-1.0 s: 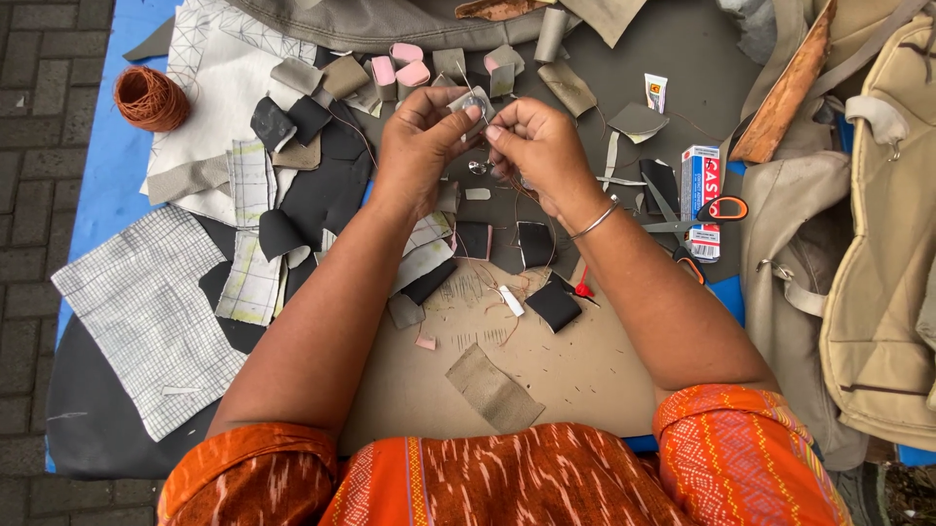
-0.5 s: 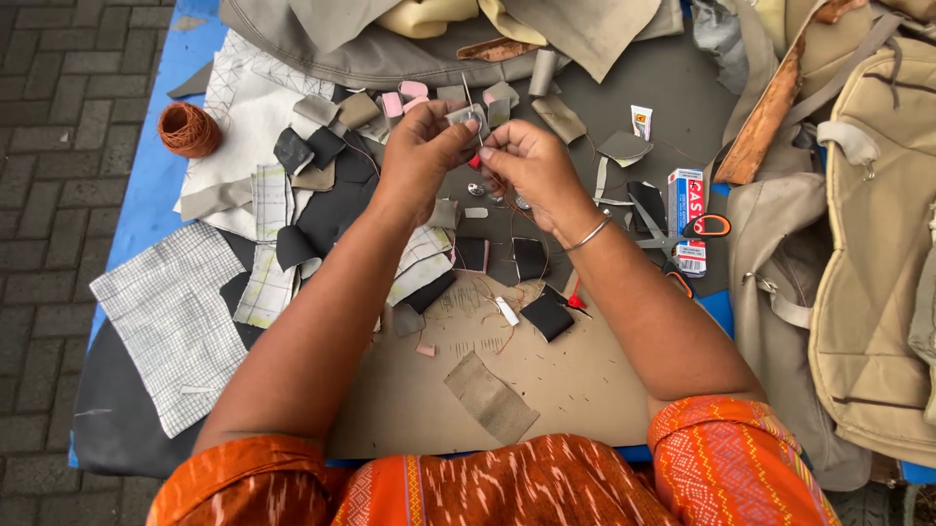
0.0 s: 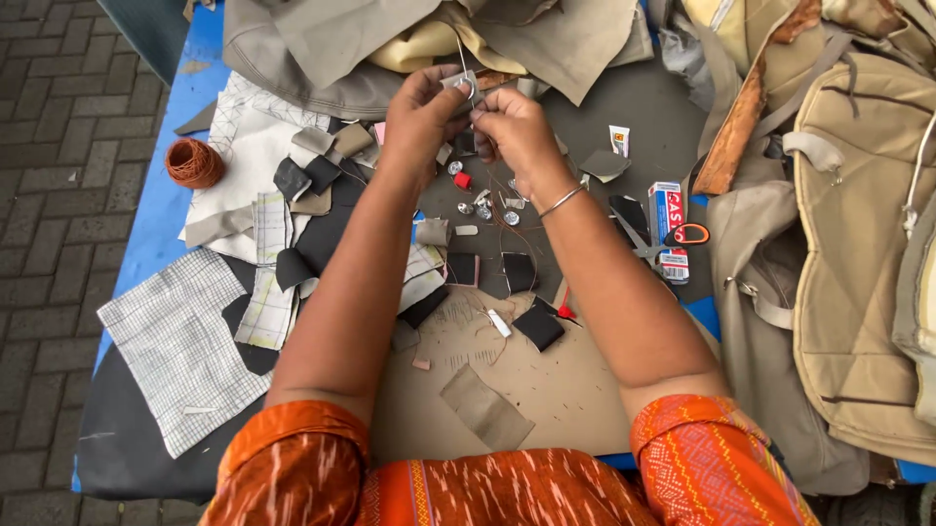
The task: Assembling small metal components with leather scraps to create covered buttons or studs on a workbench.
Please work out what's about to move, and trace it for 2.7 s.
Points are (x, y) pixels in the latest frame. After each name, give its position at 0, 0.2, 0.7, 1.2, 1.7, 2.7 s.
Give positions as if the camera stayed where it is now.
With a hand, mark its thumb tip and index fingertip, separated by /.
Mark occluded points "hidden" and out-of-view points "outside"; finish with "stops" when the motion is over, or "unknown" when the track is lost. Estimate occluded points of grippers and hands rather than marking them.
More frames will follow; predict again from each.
grey leather scrap with shiny button: (462, 86) (458, 100) (465, 120) (465, 124) (457, 123) (430, 96)
long threaded metal needle: (462, 60) (461, 77) (471, 96) (469, 102) (454, 104) (470, 94)
left hand: (465, 88)/(459, 73) (462, 106)/(454, 88) (473, 125)/(462, 107) (476, 131)/(462, 108) (466, 124)/(457, 110) (424, 91)/(424, 86)
right hand: (474, 117)/(478, 120) (469, 129)/(470, 133) (477, 144)/(474, 147) (476, 144)/(474, 149) (485, 141)/(469, 111) (504, 120)/(481, 98)

